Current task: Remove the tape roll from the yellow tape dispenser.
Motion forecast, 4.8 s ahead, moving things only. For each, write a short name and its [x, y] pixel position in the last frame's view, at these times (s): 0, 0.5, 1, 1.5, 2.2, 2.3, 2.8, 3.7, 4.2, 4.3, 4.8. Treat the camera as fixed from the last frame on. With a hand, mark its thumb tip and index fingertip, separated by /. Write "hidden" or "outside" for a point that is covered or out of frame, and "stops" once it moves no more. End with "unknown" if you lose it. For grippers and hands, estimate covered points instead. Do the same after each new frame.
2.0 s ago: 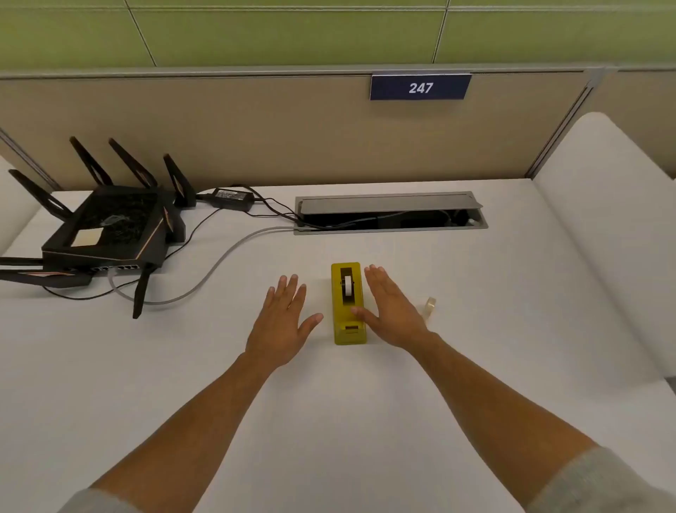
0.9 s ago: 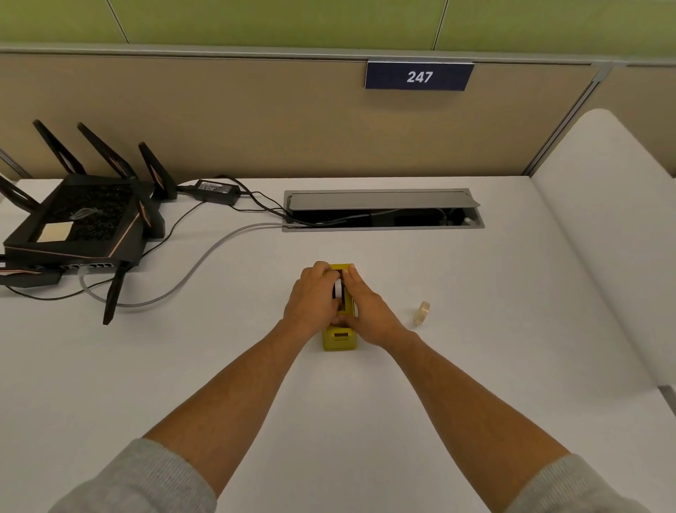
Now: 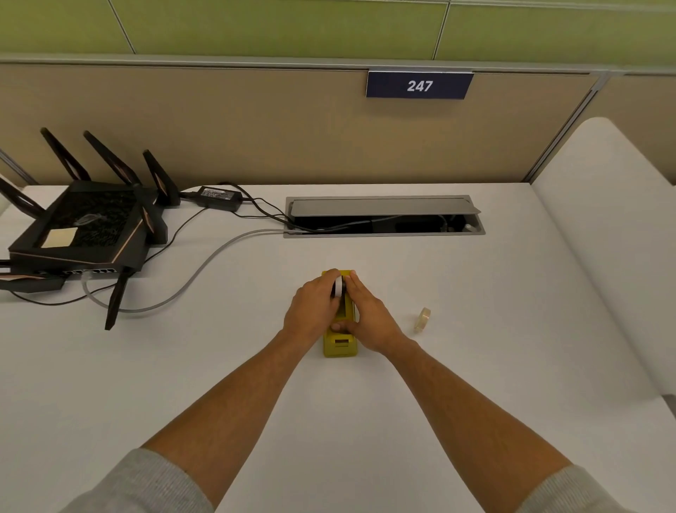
white tape core ring: [339, 286] [335, 289] [336, 310] [335, 326] [334, 338] [334, 338] [334, 357] [335, 360] [316, 351] [319, 352] [293, 331]
black plastic spindle: hidden [340, 287] [340, 309] [341, 323] [332, 336] [331, 336] [333, 354] [334, 358] [336, 345] [336, 345] [352, 336]
left hand: [340, 293]/[339, 274] [340, 298]/[339, 276] [341, 319]/[341, 294] [341, 338]/[341, 310] [329, 336]/[334, 319] [329, 337]/[335, 322] [331, 354]/[332, 342] [334, 360]/[338, 349] [329, 348]/[331, 340] [328, 347]/[329, 336] [292, 326]/[289, 326]
right hand: [331, 324]/[345, 273] [341, 297]/[342, 271] [343, 316]/[339, 296] [346, 326]/[339, 312] [340, 335]/[331, 323] [340, 336]/[331, 325] [337, 350]/[328, 340] [341, 354]/[331, 344] [337, 348]/[331, 336] [336, 347]/[330, 335] [351, 338]/[349, 327]

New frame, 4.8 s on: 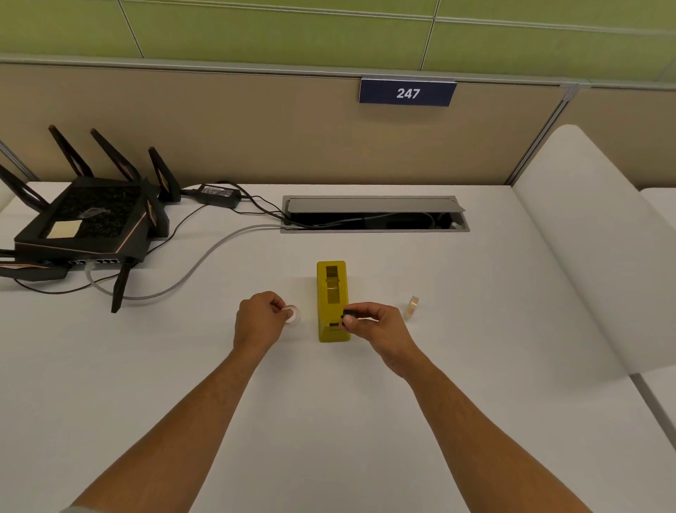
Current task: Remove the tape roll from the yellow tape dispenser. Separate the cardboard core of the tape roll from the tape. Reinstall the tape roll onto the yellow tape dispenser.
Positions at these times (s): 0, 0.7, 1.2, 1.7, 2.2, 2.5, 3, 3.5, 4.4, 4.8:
white tape core ring: [290, 314] [278, 318] stops
black plastic spindle: [345, 317] [349, 318] [346, 312] [340, 312] [334, 306] [332, 307] [335, 305] [331, 303] [329, 295] [338, 286]
clear yellowish tape roll: [411, 307] [411, 307] [411, 307] [411, 307] [411, 308] [410, 303] [354, 299] [339, 303] [335, 295] [333, 285]
left hand: [289, 311]/[286, 311] [276, 311]/[272, 306] [340, 314]/[341, 302] [336, 312]/[336, 302] [330, 309]/[331, 299] [327, 309]/[328, 298] [331, 307]/[330, 294] [331, 310]/[330, 296] [325, 300]/[333, 283] [328, 289]/[331, 275]
right hand: [345, 318]/[343, 309] [345, 322]/[345, 307] [344, 320]/[350, 305] [390, 301]/[390, 298] [414, 298]/[416, 309] [405, 299]/[408, 307] [354, 300]/[354, 302] [336, 308]/[341, 299] [343, 299]/[337, 284] [340, 288]/[337, 275]

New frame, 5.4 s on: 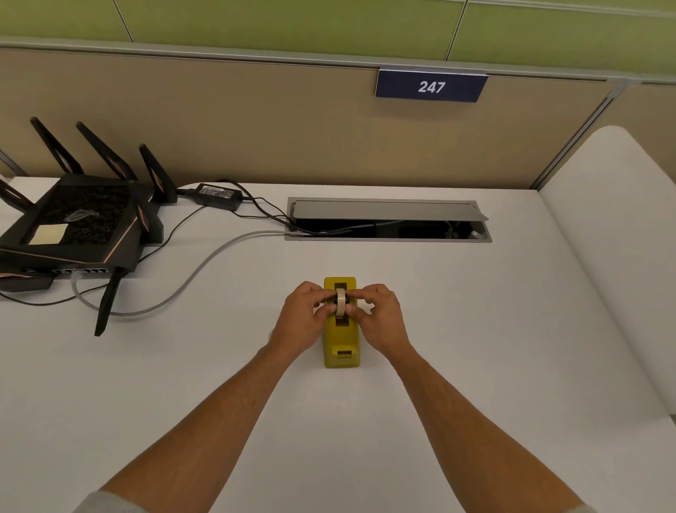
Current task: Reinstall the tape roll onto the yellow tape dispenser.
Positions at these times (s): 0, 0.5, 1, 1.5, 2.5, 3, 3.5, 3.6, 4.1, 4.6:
right hand: [345, 306]/[347, 293] [344, 311]/[348, 291] [354, 312]/[348, 296] [344, 325]/[342, 304] [348, 327]/[346, 326] [352, 354]/[351, 354] [348, 374]/[349, 373] [348, 378]/[347, 376] [343, 367]/[344, 364] [347, 376]/[346, 368]

